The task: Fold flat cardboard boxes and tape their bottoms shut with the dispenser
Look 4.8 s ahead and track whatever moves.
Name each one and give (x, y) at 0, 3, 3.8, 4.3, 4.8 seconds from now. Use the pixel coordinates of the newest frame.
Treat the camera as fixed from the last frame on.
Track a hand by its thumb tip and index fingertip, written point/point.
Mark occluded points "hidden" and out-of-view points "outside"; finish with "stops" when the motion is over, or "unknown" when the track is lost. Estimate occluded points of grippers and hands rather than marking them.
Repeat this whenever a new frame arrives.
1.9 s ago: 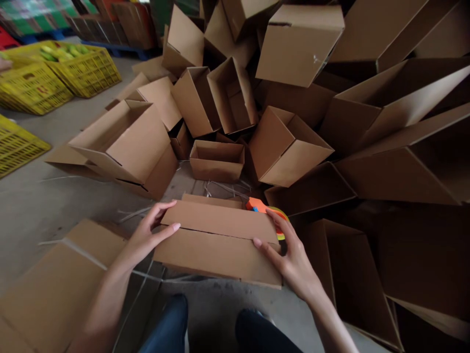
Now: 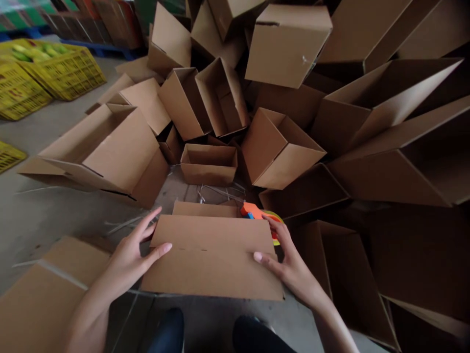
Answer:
brown cardboard box: (213, 255) (217, 296) stops
orange and blue tape dispenser: (262, 216) (270, 232) (264, 242) (258, 256) (255, 265)
left hand: (169, 241)/(159, 209) (215, 262)/(235, 247) (229, 268)/(222, 259) (220, 268)/(224, 262) (202, 284)/(208, 272)
right hand: (258, 245)/(263, 218) (288, 216)/(275, 227) (280, 217)/(276, 230) (278, 224)/(275, 239) (278, 227)/(268, 238)

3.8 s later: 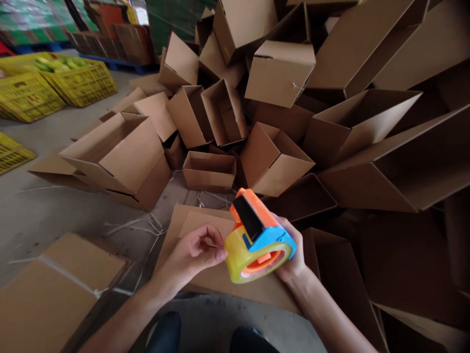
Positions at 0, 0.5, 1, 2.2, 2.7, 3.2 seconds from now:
orange and blue tape dispenser: (258, 238) (253, 251) (250, 258) (245, 296) (249, 290) (255, 269)
left hand: (227, 250)/(221, 247) (219, 253)/(223, 251) (204, 264)/(209, 256) unknown
right hand: (271, 212)/(269, 225) (269, 218)/(268, 233) (270, 220)/(262, 231) (267, 232)/(260, 255) (273, 229)/(261, 249) (272, 224)/(275, 245)

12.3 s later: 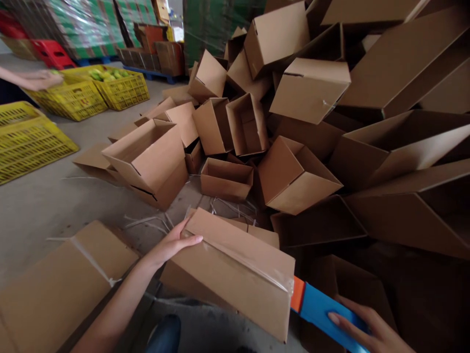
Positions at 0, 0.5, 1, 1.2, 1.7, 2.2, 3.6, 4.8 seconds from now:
brown cardboard box: (235, 269) (235, 265) (234, 263) (232, 259) (235, 273) (231, 280) (236, 281) (231, 284)
orange and blue tape dispenser: (326, 312) (325, 311) (326, 310) (326, 310) (311, 266) (271, 243) stops
left hand: (203, 235)/(206, 218) (205, 234)/(207, 220) (207, 232)/(206, 219) (208, 232)/(206, 219) (204, 238)/(202, 221) (194, 249)/(193, 227) (204, 258)/(198, 225) (204, 260)/(196, 228)

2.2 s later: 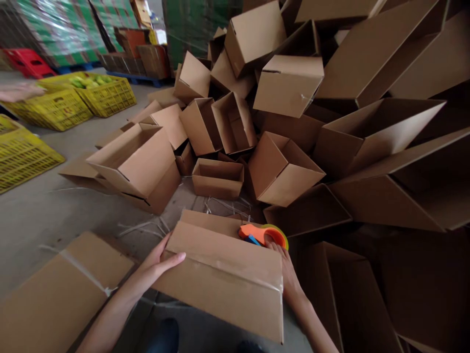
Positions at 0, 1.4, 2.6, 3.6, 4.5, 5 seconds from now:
left hand: (186, 248)/(185, 228) (196, 256)/(189, 226) (196, 258)/(188, 228) (195, 257)/(187, 227) (180, 244)/(187, 226) (183, 243)/(185, 220)
right hand: (267, 256)/(260, 240) (262, 269)/(271, 241) (224, 270)/(235, 228) (207, 250)/(223, 246) (207, 261)/(222, 246) (206, 260)/(222, 246)

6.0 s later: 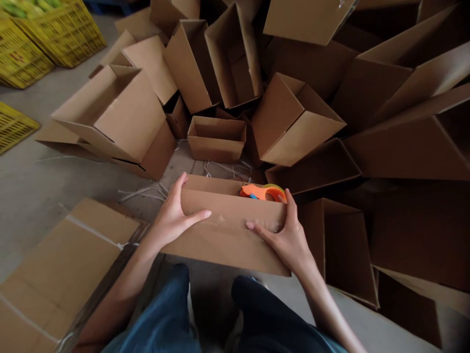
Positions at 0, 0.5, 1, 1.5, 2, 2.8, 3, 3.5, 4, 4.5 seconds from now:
left hand: (207, 210)/(187, 172) (246, 227)/(237, 181) (248, 231)/(243, 207) (255, 230)/(241, 206) (254, 230)/(243, 206) (263, 227)/(241, 204) (264, 225)/(242, 204) (204, 183)/(200, 160) (168, 196)/(181, 183) (174, 197)/(179, 181)
right hand: (248, 222)/(287, 188) (252, 222)/(283, 189) (280, 218)/(283, 194) (296, 217)/(282, 195) (265, 232)/(294, 189) (288, 212)/(279, 193) (293, 216)/(283, 192) (281, 226)/(285, 193) (281, 222)/(283, 193) (289, 231)/(280, 193)

